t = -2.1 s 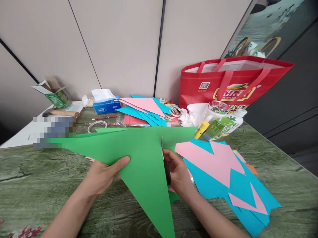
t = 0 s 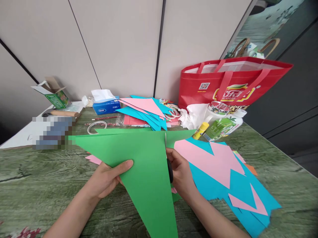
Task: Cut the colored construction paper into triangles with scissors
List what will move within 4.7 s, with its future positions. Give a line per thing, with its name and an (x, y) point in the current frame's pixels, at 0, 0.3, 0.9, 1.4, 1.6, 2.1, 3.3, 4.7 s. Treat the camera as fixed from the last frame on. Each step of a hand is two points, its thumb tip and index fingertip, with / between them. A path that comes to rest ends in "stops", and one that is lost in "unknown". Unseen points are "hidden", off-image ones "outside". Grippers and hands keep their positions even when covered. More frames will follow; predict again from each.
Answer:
black-handled scissors: (168, 160) (169, 160) (170, 158) (175, 151) (167, 153) (161, 157) (164, 153) (177, 158)
green paper triangle: (139, 162) (140, 162) (141, 164) (134, 149) (121, 139) (115, 140) (137, 99) (137, 99)
green paper strip: (176, 138) (176, 137) (173, 141) (163, 141) (163, 141) (163, 141) (163, 138) (198, 157)
creased green paper sheet: (122, 131) (122, 131) (122, 131) (122, 131) (122, 131) (122, 131) (122, 131) (147, 151)
left hand: (133, 161)/(134, 154) (133, 161)/(134, 154) (135, 162)/(136, 157) (126, 150)/(126, 140) (119, 144)/(118, 142) (112, 137)/(112, 140) (159, 138)/(160, 137) (127, 153)/(144, 149)
right hand: (157, 163)/(159, 153) (156, 163)/(159, 154) (158, 161)/(160, 153) (166, 153)/(169, 147) (162, 158)/(166, 147) (161, 163)/(161, 154) (162, 155)/(165, 147) (169, 159)/(171, 156)

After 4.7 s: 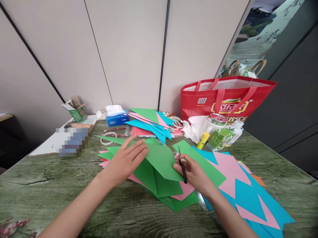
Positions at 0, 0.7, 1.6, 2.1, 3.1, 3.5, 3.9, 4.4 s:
black-handled scissors: (182, 165) (184, 157) (184, 155) (165, 176) stops
creased green paper sheet: (155, 155) (156, 142) (135, 129) (128, 127) (131, 128) stops
left hand: (138, 157)/(152, 154) (133, 140)/(135, 132) (145, 151)/(143, 152) (143, 148)/(141, 153) (146, 150)/(143, 150) stops
right hand: (174, 165)/(177, 163) (172, 159)/(174, 151) (173, 156)/(177, 151) (157, 185)/(155, 172) (159, 186)/(155, 175) stops

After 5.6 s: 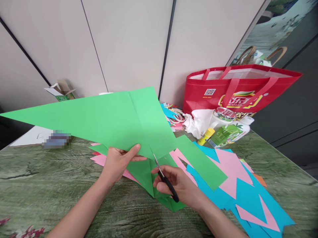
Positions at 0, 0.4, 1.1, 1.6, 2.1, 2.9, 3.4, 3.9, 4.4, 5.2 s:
creased green paper sheet: (124, 122) (124, 122) (124, 123) (129, 124) (129, 125) (130, 126) (130, 126) (131, 126) (135, 128) (136, 129)
left hand: (142, 147)/(140, 143) (142, 146)/(141, 143) (142, 146)/(141, 144) (146, 150)/(145, 150) (147, 151)/(147, 150) (147, 152)/(146, 151) (146, 151)/(145, 151) (147, 150)/(146, 149) (152, 156)/(152, 159) (152, 156)/(152, 159)
right hand: (156, 188)/(152, 176) (155, 186)/(153, 177) (155, 184)/(154, 179) (154, 189)/(153, 173) (155, 187)/(154, 175) (155, 183)/(155, 178) (155, 181)/(155, 178) (155, 180)/(155, 178) (155, 185)/(163, 180) (154, 184)/(162, 182)

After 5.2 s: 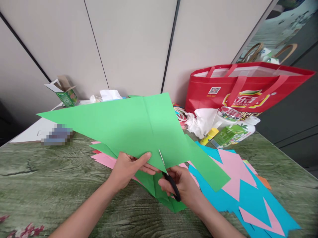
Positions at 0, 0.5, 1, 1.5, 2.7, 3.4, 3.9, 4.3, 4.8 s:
creased green paper sheet: (137, 127) (137, 126) (134, 126) (137, 127) (141, 130) (140, 130) (140, 130) (141, 130) (145, 132)
left hand: (154, 155)/(154, 159) (153, 155)/(154, 157) (144, 148)/(141, 134) (143, 147)/(141, 133) (152, 155)/(148, 141) (152, 154)/(149, 145) (152, 155)/(147, 141) (151, 154)/(147, 139) (146, 146)/(147, 140)
right hand: (155, 185)/(164, 182) (156, 180)/(162, 179) (156, 182)/(159, 176) (159, 186)/(155, 164) (157, 188)/(157, 175) (155, 187)/(158, 176) (156, 182)/(160, 179) (156, 181)/(161, 179) (157, 176)/(160, 177)

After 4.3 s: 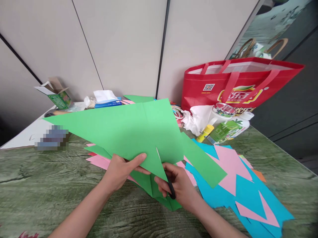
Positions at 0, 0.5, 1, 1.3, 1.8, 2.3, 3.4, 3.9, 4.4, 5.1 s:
black-handled scissors: (166, 176) (167, 175) (168, 175) (169, 174) (169, 174) (169, 173) (169, 170) stops
creased green paper sheet: (136, 131) (139, 133) (133, 129) (138, 133) (138, 133) (138, 133) (140, 139) (139, 138) (140, 137) (142, 142)
left hand: (146, 155)/(143, 139) (140, 147)/(142, 140) (142, 150)/(142, 147) (143, 153)/(145, 154) (144, 153)/(145, 150) (144, 153)/(145, 152) (146, 160)/(147, 155) (147, 160)/(148, 155) (145, 159)/(144, 147) (140, 155)/(142, 150)
right hand: (152, 182)/(157, 179) (153, 176)/(157, 177) (152, 181)/(156, 174) (154, 181)/(153, 165) (154, 183)/(155, 172) (158, 175)/(156, 174) (154, 183)/(155, 165) (154, 181)/(154, 169) (155, 180)/(156, 172) (155, 180)/(155, 163)

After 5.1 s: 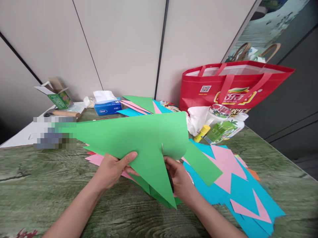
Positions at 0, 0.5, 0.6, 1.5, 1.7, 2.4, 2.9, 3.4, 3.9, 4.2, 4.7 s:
black-handled scissors: (167, 169) (168, 168) (168, 168) (168, 167) (168, 167) (168, 166) (169, 163) (169, 164) (170, 164) (170, 164) (171, 160)
creased green paper sheet: (141, 141) (142, 141) (142, 142) (141, 141) (141, 141) (142, 142) (143, 147) (143, 147) (143, 147) (143, 147) (146, 152)
left hand: (138, 154)/(141, 149) (138, 156)/(140, 147) (138, 156)/(140, 148) (139, 155)/(137, 142) (139, 155)/(139, 145) (131, 148)/(130, 134) (136, 153)/(135, 145) (136, 152)/(134, 145) (136, 153)/(135, 145) (136, 152)/(134, 144) (140, 156)/(140, 153)
right hand: (153, 178)/(152, 162) (153, 176)/(153, 161) (153, 175)/(154, 162) (153, 176)/(154, 165) (154, 174)/(154, 166) (154, 175)/(154, 166) (156, 174)/(156, 160) (156, 172)/(156, 161) (156, 172)/(156, 164) (156, 173)/(156, 163) (156, 170)/(157, 158)

